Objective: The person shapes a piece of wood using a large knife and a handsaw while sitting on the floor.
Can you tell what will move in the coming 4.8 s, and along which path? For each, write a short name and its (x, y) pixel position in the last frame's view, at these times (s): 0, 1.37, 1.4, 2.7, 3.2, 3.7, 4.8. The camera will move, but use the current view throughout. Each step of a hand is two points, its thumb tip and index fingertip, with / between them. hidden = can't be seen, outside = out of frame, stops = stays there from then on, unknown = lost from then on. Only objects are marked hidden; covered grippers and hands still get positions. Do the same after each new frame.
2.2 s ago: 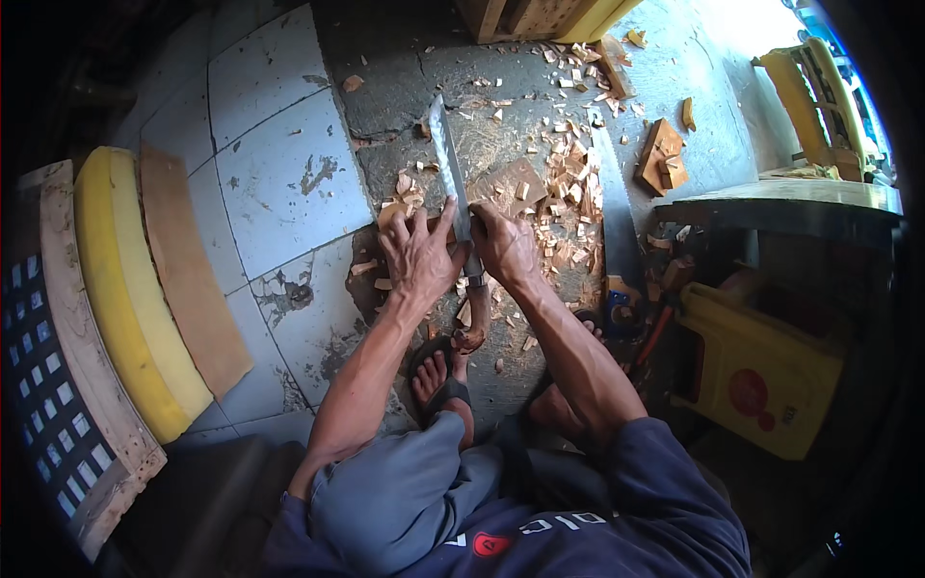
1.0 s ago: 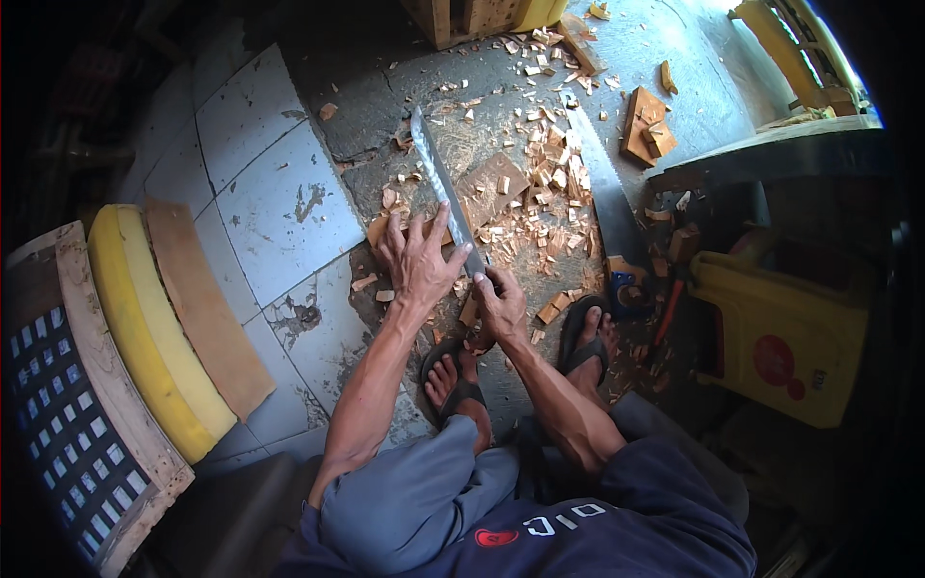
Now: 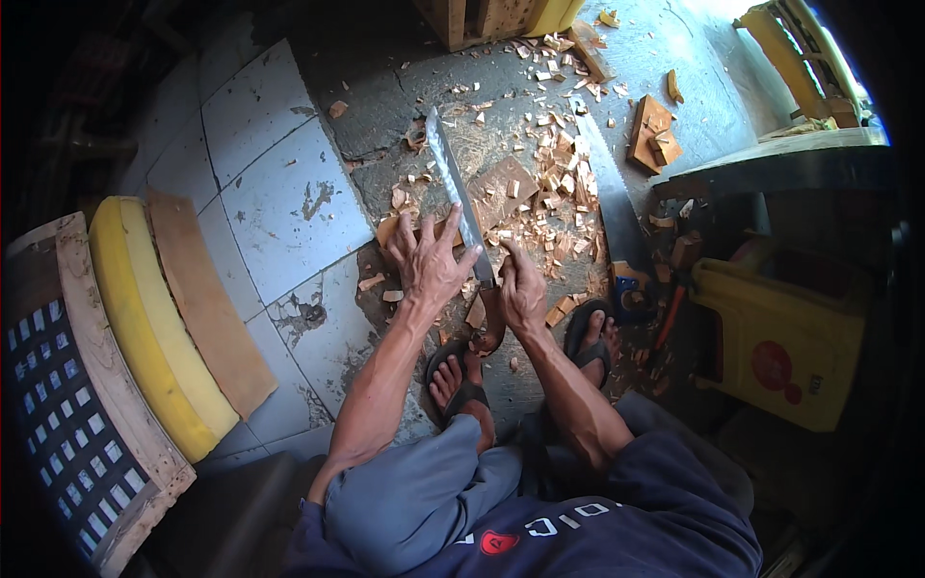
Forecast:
large knife with carved wooden handle: (468, 224) (467, 217) (467, 215) (493, 219) (623, 173) (636, 170) (636, 170)
handsaw with blue handle: (619, 221) (619, 221) (619, 221) (619, 221) (619, 221) (619, 221) (632, 250)
curved wooden workpiece: (421, 225) (428, 226) (428, 225) (443, 228) (436, 221) (503, 179) (437, 174)
flat brown wooden board: (496, 194) (496, 194) (496, 194) (496, 194) (496, 194) (567, 143) (479, 175)
left hand: (474, 252)/(457, 206) (482, 253)/(464, 206) (482, 252)/(464, 206) (475, 248)/(450, 201) (460, 253)/(435, 201) (527, 219)/(503, 155) (465, 183)/(434, 152)
right hand: (502, 259)/(506, 245) (488, 211)/(485, 202) (489, 212)/(486, 204) (511, 277)/(518, 276) (649, 231)/(652, 203) (663, 393)/(663, 377) (627, 346)/(636, 334)

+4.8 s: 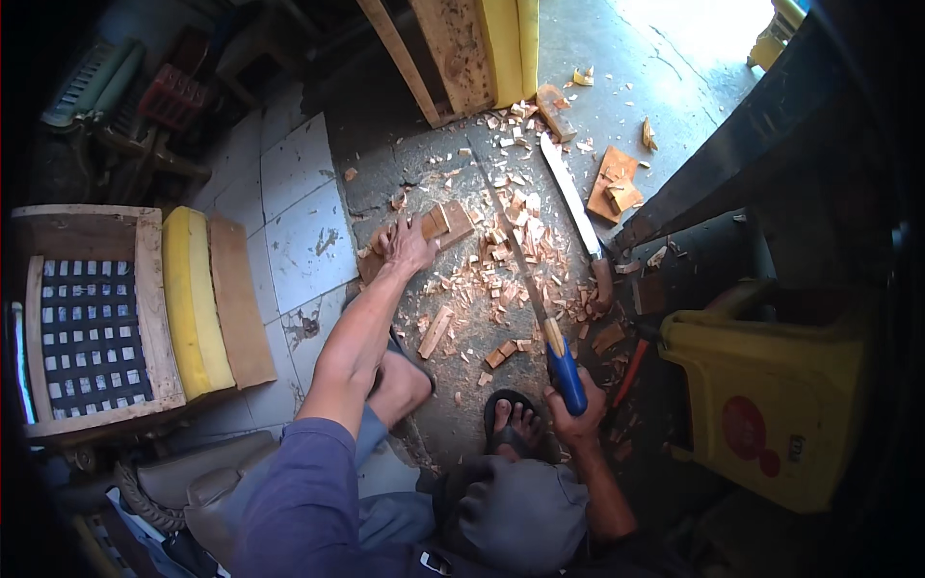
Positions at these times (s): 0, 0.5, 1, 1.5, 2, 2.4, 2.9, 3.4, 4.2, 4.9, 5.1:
handsaw with blue handle: (532, 289) (485, 279) (472, 282) (455, 243) (451, 246) (453, 247) (476, 303) (467, 282) (473, 275) (472, 263) (463, 269)
left hand: (436, 241)/(415, 215) (436, 220)/(435, 223) (425, 228)/(427, 222) (428, 223)/(426, 218) (425, 226)/(424, 224) (426, 220)/(425, 219) (426, 224)/(423, 226) (417, 225)/(414, 224) (425, 226)/(423, 228) (424, 262)/(418, 230) (428, 252)/(414, 225)
right hand: (547, 390)/(560, 379) (510, 358)/(522, 316) (505, 363)/(511, 316) (478, 314)/(486, 268) (470, 309)/(479, 263) (476, 316)/(483, 273) (505, 386)/(517, 339) (495, 368)/(503, 316) (499, 358)/(506, 309) (501, 354)/(510, 305) (493, 350)/(499, 304)

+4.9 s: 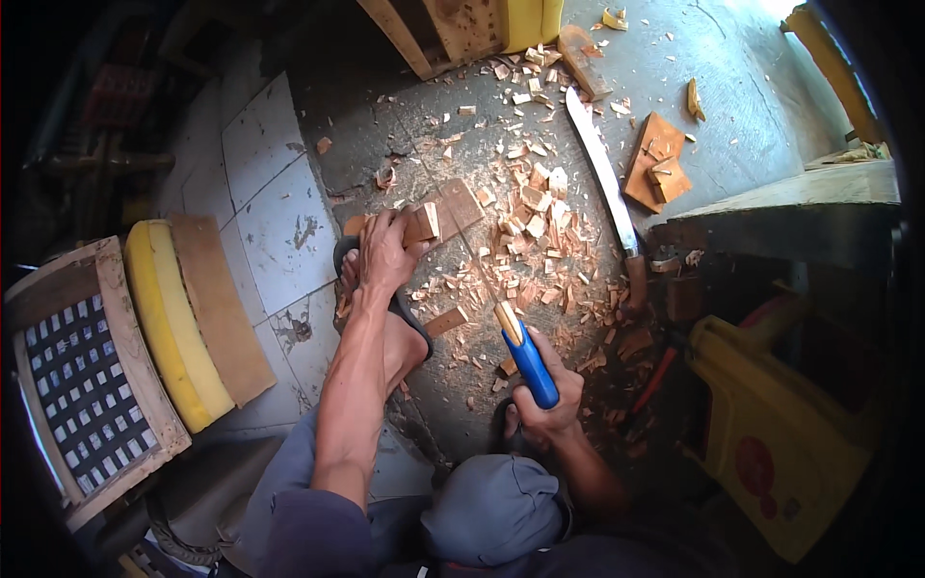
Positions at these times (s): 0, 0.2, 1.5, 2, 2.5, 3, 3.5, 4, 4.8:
handsaw with blue handle: (488, 285) (477, 284) (489, 312) (512, 364) (475, 291) (511, 297) (484, 298) (449, 221) (457, 228)
curved wooden workpiece: (400, 225) (402, 223) (408, 223) (401, 225) (409, 223) (406, 217) (410, 224) (413, 214) (419, 215)
left hand: (423, 249)/(412, 210) (427, 236)/(407, 203) (415, 231)/(415, 220) (408, 234)/(404, 219) (413, 233)/(413, 217) (419, 229)/(408, 207) (424, 233)/(416, 216) (422, 222)/(423, 213) (432, 224)/(429, 211)
right hand: (523, 383)/(534, 328) (512, 373)/(520, 319) (530, 411)/(535, 360) (548, 436)/(553, 388) (513, 377)/(516, 327) (553, 399)/(558, 345) (523, 391)/(528, 340) (477, 302)/(481, 246) (485, 322)/(491, 265)

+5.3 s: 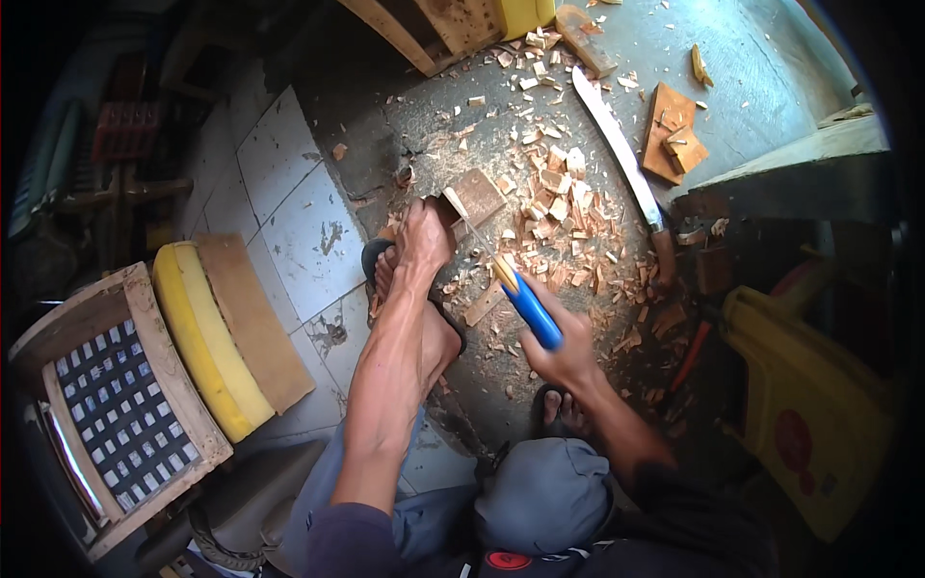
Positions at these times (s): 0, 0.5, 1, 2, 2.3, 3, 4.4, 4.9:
handsaw with blue handle: (488, 249) (521, 316) (540, 340) (457, 215) (501, 284) (542, 343) (467, 219) (476, 241)
left hand: (438, 227)/(436, 214) (436, 225)/(432, 218) (435, 221)/(425, 213) (448, 222)/(433, 210) (433, 229)/(423, 214) (441, 222)/(423, 209) (460, 223)/(444, 206) (444, 229)/(429, 213)
right hand: (526, 332)/(528, 275) (573, 417)/(577, 367) (573, 409)/(578, 360) (503, 306)/(500, 255) (545, 372)/(547, 319) (579, 416)/(588, 372) (515, 310)/(513, 259) (526, 330)/(523, 276)

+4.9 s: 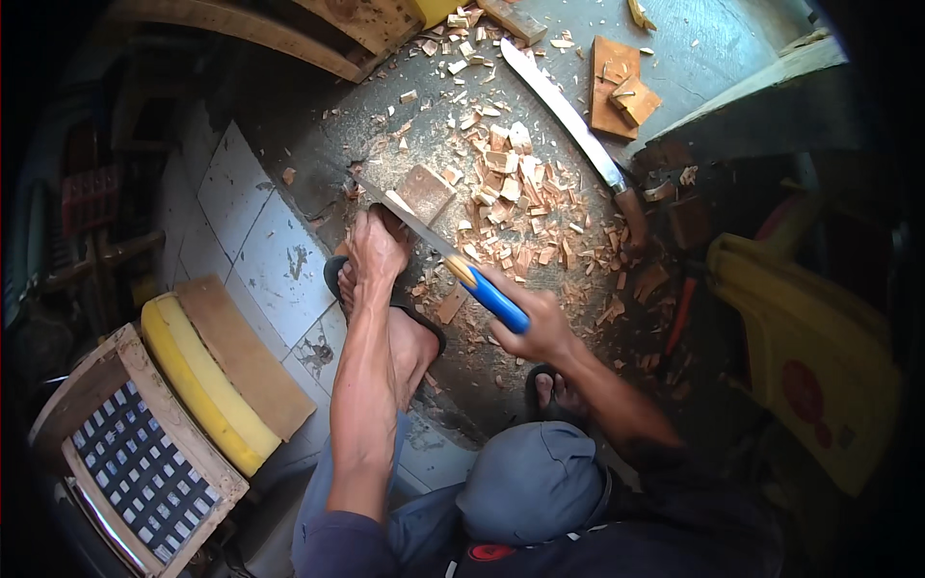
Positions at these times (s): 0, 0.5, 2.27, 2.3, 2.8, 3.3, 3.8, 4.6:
handsaw with blue handle: (431, 238) (500, 311) (457, 267) (432, 238) (417, 228) (464, 278) (516, 320) (505, 311)
left hand: (405, 229)/(386, 216) (396, 241)/(383, 222) (396, 232)/(385, 213) (401, 228)/(389, 211) (398, 236)/(388, 223) (391, 241)/(378, 228) (397, 237)/(379, 220) (387, 236)/(371, 216)
right hand: (500, 321)/(485, 267) (552, 383)/(549, 334) (546, 374)/(542, 327) (533, 357)/(527, 309) (490, 317)/(478, 268) (532, 368)/(521, 319) (564, 386)/(559, 340) (574, 392)/(566, 350)

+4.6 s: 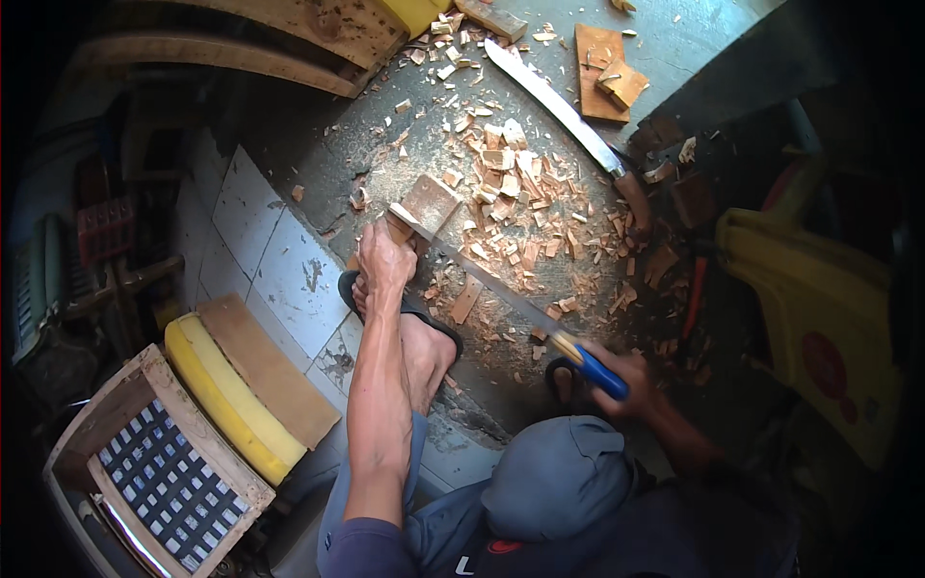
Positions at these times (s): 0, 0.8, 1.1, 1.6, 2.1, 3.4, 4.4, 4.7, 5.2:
large knife with carved wooden handle: (581, 131) (581, 131) (581, 131) (596, 141) (370, 204) (369, 191) stops
handsaw with blue handle: (517, 303) (583, 209) (569, 190) stops
curved wooden workpiece: (392, 233) (393, 225) (393, 225) (434, 216) (437, 228) (418, 223) stops
left hand: (403, 241)/(386, 222) (378, 261)/(358, 226) (347, 291)/(327, 255) (438, 273)/(401, 245) (389, 246)/(393, 234) (387, 188)/(385, 186) stops
right hand: (592, 381)/(579, 338) (634, 321)/(627, 283) (622, 243)/(628, 212) (637, 186)/(657, 174) (414, 241)/(431, 239) (426, 267)/(436, 237) stops

